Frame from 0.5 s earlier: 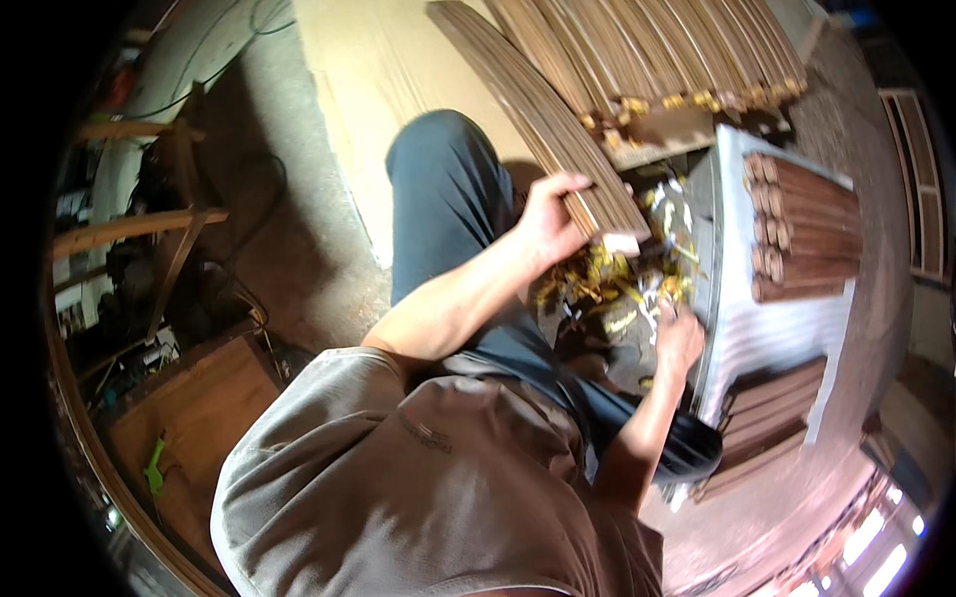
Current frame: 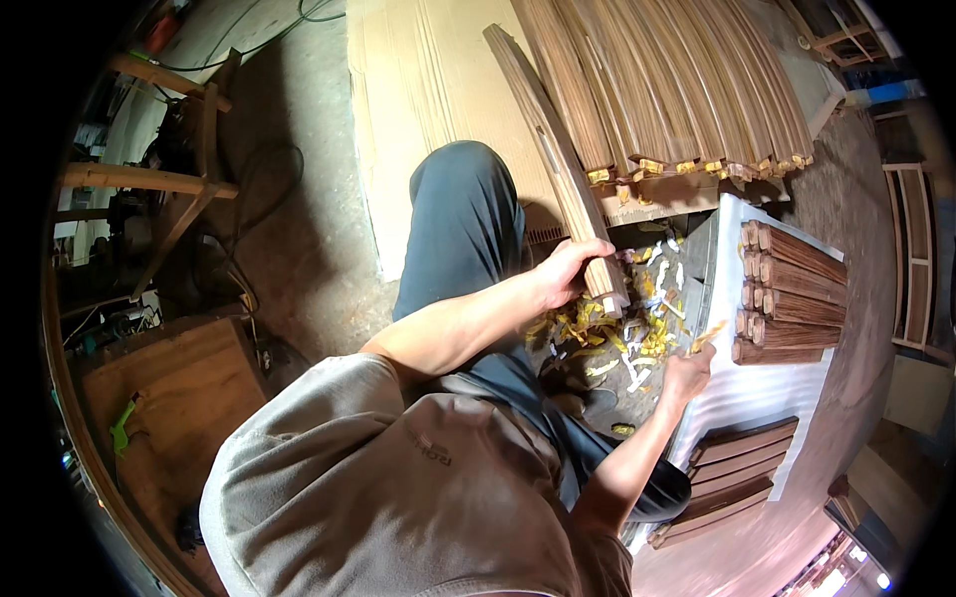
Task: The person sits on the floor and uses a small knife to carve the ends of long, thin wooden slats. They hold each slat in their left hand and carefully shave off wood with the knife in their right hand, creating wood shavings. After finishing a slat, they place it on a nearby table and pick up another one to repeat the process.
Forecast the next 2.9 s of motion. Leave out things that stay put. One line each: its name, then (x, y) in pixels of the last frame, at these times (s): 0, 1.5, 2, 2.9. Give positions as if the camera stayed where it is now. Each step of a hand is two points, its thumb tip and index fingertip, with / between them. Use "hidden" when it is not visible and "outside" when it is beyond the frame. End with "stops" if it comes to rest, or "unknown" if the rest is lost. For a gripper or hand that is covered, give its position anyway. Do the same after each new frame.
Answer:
long curved wooden slat: (559, 161) (565, 184) (565, 167) (734, 21)
small knife: (701, 343) (683, 344) (625, 303) (700, 354)
left hand: (609, 248)/(615, 249) (596, 252)/(597, 256) (605, 238)/(610, 249) (757, 17)/(764, 13)
right hand: (682, 341)/(691, 347) (677, 337)/(679, 340) (613, 299)/(616, 287) (679, 347)/(690, 326)

